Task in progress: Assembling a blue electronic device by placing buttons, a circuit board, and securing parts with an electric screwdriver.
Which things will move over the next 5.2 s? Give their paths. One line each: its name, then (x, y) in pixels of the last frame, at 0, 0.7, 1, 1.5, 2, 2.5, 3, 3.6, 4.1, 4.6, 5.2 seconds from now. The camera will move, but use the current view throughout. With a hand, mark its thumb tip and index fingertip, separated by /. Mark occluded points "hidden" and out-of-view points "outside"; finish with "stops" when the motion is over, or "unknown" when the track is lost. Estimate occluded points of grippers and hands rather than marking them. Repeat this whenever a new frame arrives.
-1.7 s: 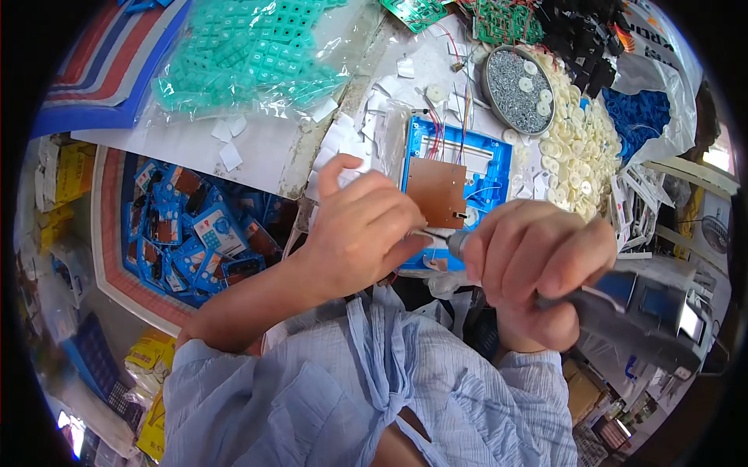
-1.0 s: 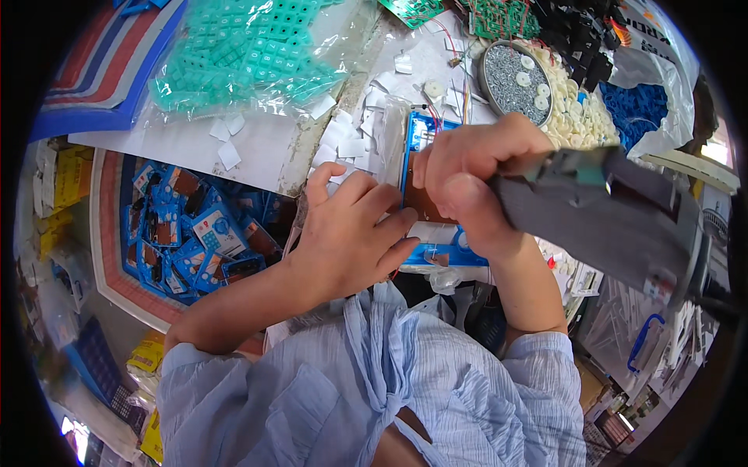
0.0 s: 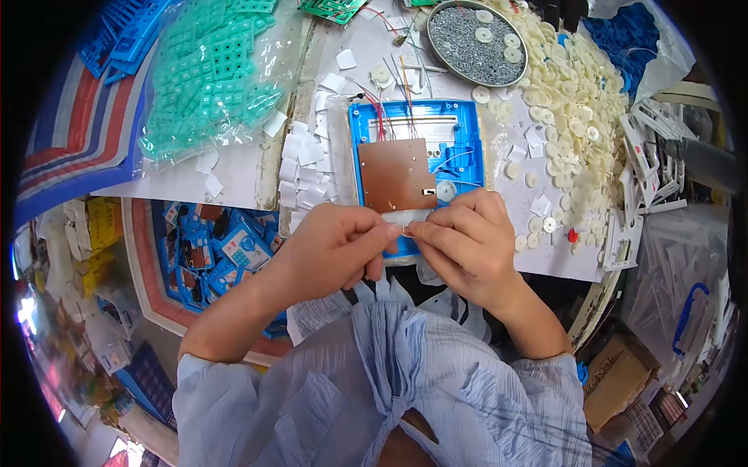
left hand: (393, 232)/(388, 247) (387, 227)/(387, 226) (373, 229)/(379, 232) (384, 234)/(381, 229) (379, 234)/(375, 229) (390, 235)/(389, 233) (405, 237)/(413, 226) (410, 233)/(398, 229) (405, 231)/(404, 228) (400, 232)/(401, 229) (396, 229)/(392, 222)
right hand: (423, 244)/(421, 229) (404, 228)/(415, 223) (409, 226)/(416, 221) (404, 229)/(414, 223) (410, 227)/(417, 222) (416, 227)/(417, 218) (422, 238)/(427, 227) (423, 236)/(427, 230) (425, 238)/(426, 228) (418, 240)/(423, 226) (422, 234)/(428, 228)

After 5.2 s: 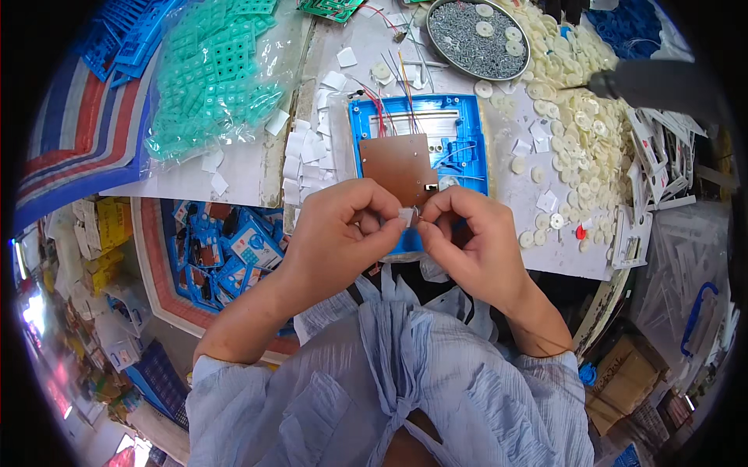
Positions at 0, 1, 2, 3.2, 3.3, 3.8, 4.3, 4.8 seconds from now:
left hand: (398, 225)/(394, 218) (377, 244)/(384, 232) (377, 243)/(384, 231) (361, 276)/(354, 265) (367, 273)/(360, 264) (351, 201)/(352, 213) (384, 208)/(383, 194) (413, 255)/(417, 241)
right hand: (424, 229)/(430, 223) (413, 232)/(417, 219) (417, 253)/(408, 221) (408, 262)/(398, 217) (407, 259)/(397, 214) (404, 267)/(385, 217) (410, 269)/(399, 225) (449, 234)/(440, 213)

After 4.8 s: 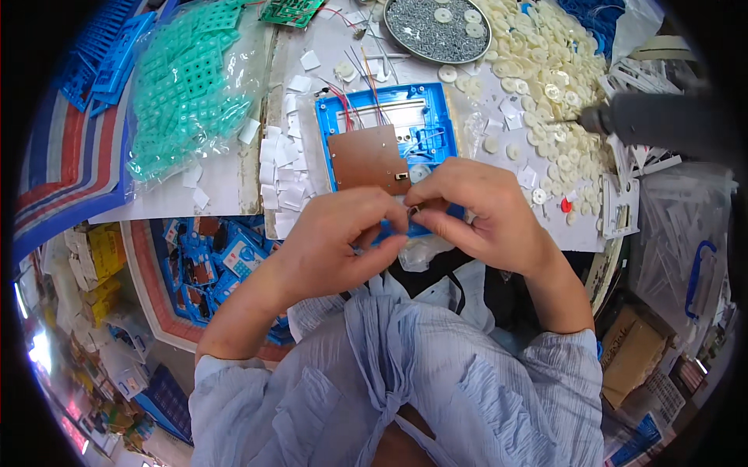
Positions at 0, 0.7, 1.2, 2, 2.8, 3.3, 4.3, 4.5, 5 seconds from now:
left hand: (393, 245)/(395, 231) (362, 239)/(374, 211) (361, 240)/(377, 211) (415, 237)/(425, 223) (413, 243)/(419, 231) (410, 242)/(420, 232) (419, 248)/(450, 229) (423, 246)/(451, 228) (399, 245)/(418, 228)
right hand: (426, 220)/(414, 199) (446, 233)/(443, 219) (445, 262)/(438, 247) (436, 237)/(441, 220) (462, 238)/(461, 230) (456, 235)/(460, 228) (468, 224)/(473, 214) (466, 221)/(481, 212) (413, 126)/(428, 123)

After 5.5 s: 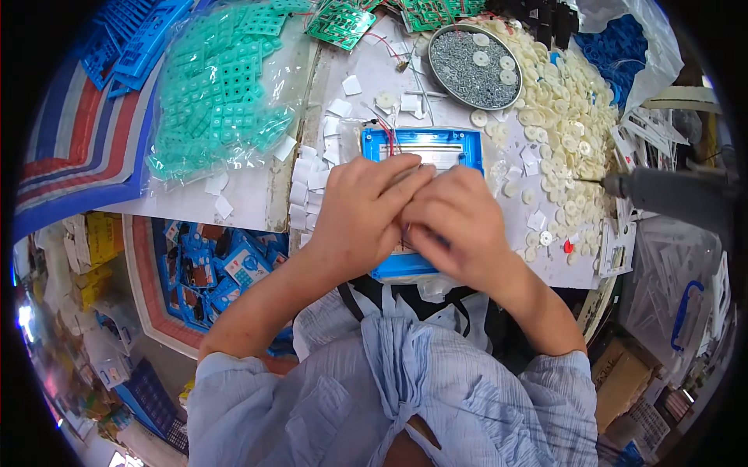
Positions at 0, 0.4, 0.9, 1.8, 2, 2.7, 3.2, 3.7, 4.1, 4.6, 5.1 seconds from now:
left hand: (398, 211)/(419, 167) (383, 229)/(417, 189) (404, 148)/(395, 130) (407, 177)/(410, 169) (406, 170)/(407, 161) (404, 182)/(407, 176) (408, 182)/(415, 171) (407, 178)/(420, 170) (408, 179)/(420, 171) (412, 178)/(414, 172) (427, 180)/(430, 172)
right hand: (413, 229)/(412, 216) (421, 120)/(414, 102) (459, 128)/(447, 116) (467, 203)/(464, 191) (466, 205)/(464, 191) (470, 174)/(468, 167) (456, 207)/(457, 199) (448, 199)/(447, 191) (455, 186)/(453, 178) (457, 195)/(454, 181) (458, 225)/(451, 195)

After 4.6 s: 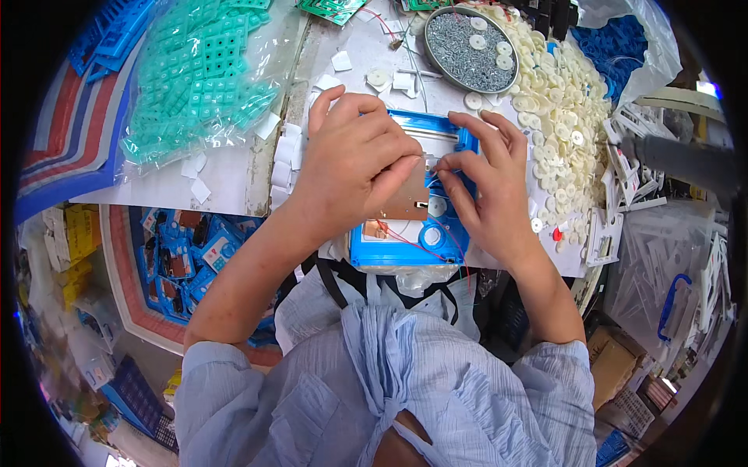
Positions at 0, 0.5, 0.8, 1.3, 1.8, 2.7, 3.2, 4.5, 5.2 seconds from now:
left hand: (403, 159)/(406, 153) (418, 162)/(422, 153) (419, 178)/(420, 166) (418, 142)/(412, 133) (416, 143)/(421, 132) (389, 161)/(380, 143) (399, 136)/(394, 125) (392, 155)/(396, 147) (397, 181)/(402, 169)
right hand: (449, 178)/(447, 163) (449, 209)/(444, 177) (448, 209)/(444, 181) (447, 207)/(437, 169) (450, 211)/(438, 169) (456, 212)/(440, 176) (465, 185)/(460, 154) (522, 193)/(518, 168) (520, 8)/outside

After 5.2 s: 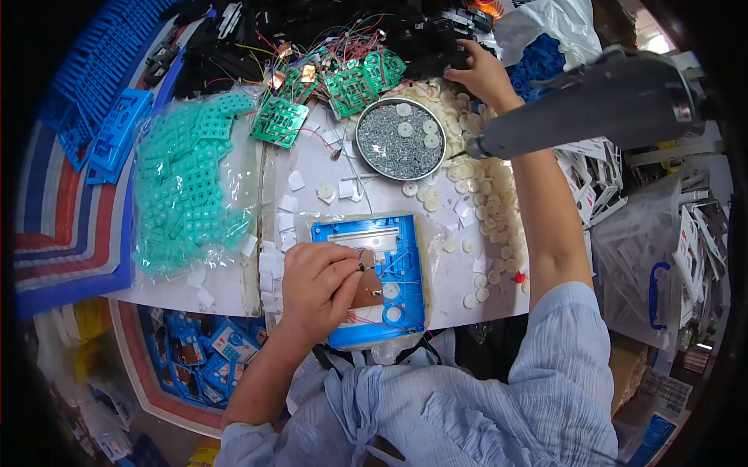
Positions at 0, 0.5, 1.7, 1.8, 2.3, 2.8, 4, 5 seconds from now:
black plastic holder: (460, 56) (598, 266) (371, 259) (374, 258) (369, 261) stops
left hand: (356, 275)/(356, 267) (328, 251)/(329, 242) (343, 260)/(345, 251) (347, 262)/(349, 251) (341, 257)/(337, 250) (336, 258)/(330, 253) (346, 250)/(337, 249) (343, 261)/(339, 258)
right hand: (444, 71)/(457, 45) (605, 282)/(608, 266) (376, 276)/(376, 234) (380, 277)/(377, 236) (378, 275)/(376, 241) (379, 274)/(375, 240) (386, 273)/(363, 255) (384, 275)/(364, 255)

